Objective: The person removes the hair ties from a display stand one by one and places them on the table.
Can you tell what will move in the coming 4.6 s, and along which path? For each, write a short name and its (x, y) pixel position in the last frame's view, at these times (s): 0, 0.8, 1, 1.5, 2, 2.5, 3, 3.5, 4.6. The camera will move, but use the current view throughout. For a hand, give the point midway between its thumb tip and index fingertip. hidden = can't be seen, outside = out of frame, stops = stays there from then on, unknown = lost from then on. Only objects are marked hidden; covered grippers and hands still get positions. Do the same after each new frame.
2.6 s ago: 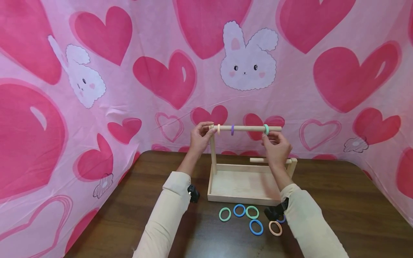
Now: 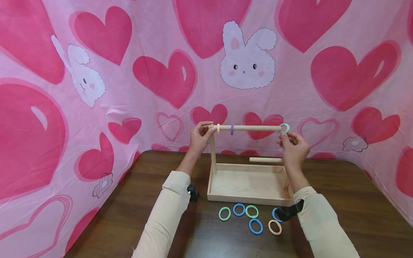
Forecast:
mint green hair tie: (285, 128) (287, 131) (287, 131) (287, 133) (285, 135) (284, 138) (282, 140) (279, 144) (271, 153)
right hand: (284, 131) (289, 133) (290, 134) (290, 136) (289, 138) (288, 141) (286, 144) (283, 148) (276, 157)

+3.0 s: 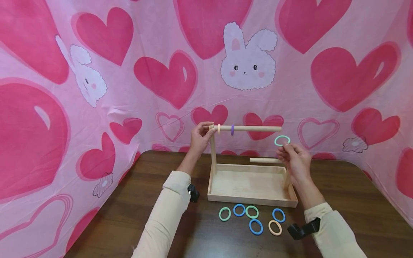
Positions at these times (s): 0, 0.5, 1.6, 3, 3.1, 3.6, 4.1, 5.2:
mint green hair tie: (282, 140) (279, 144) (272, 153) (257, 179) (255, 182) (249, 194) (241, 210) (237, 224)
right hand: (286, 144) (283, 148) (276, 157) (261, 183) (260, 185) (253, 198) (246, 214) (242, 227)

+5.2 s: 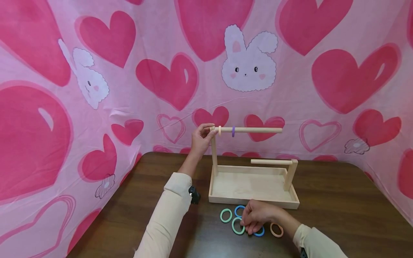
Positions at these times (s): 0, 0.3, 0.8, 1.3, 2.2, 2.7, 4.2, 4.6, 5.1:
purple hair tie: (234, 132) (234, 132) (234, 132) (234, 132) (234, 132) (234, 132) (233, 131) (237, 129) (245, 129)
right hand: (243, 229) (243, 229) (243, 226) (241, 210) (241, 170) (237, 150) (231, 134) (234, 133) (244, 132)

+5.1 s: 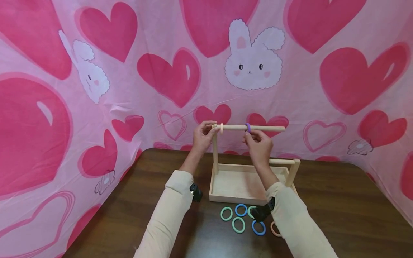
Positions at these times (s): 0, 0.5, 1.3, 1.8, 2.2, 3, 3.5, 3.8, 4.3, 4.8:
purple hair tie: (248, 128) (256, 128) (272, 127) (278, 127) (286, 128) (289, 133) (288, 137) (286, 139) (285, 143) (280, 148)
right hand: (247, 131) (256, 129) (272, 128) (278, 128) (283, 130) (289, 135) (288, 140) (287, 142) (287, 147) (283, 153)

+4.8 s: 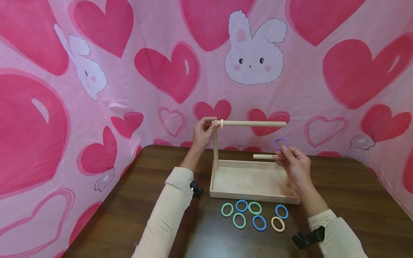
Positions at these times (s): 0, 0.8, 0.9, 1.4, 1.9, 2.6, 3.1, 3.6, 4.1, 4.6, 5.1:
purple hair tie: (281, 145) (266, 161) (264, 164) (255, 180) (247, 196) (242, 226) (244, 243) stops
right hand: (285, 149) (270, 166) (268, 170) (259, 185) (252, 200) (248, 232) (249, 247) (247, 249) (249, 245) (249, 225) (243, 182)

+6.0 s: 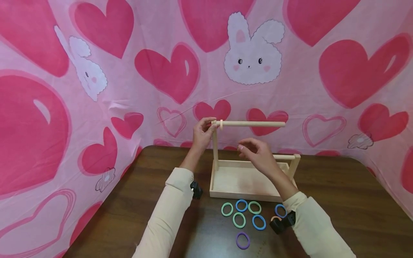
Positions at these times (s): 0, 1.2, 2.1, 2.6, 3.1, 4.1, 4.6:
peach hair tie: (221, 125) (221, 125) (220, 124) (223, 124) (228, 124) (237, 123) (241, 122)
right hand: (239, 146) (225, 131) (219, 129) (221, 129) (227, 130) (237, 128) (241, 127)

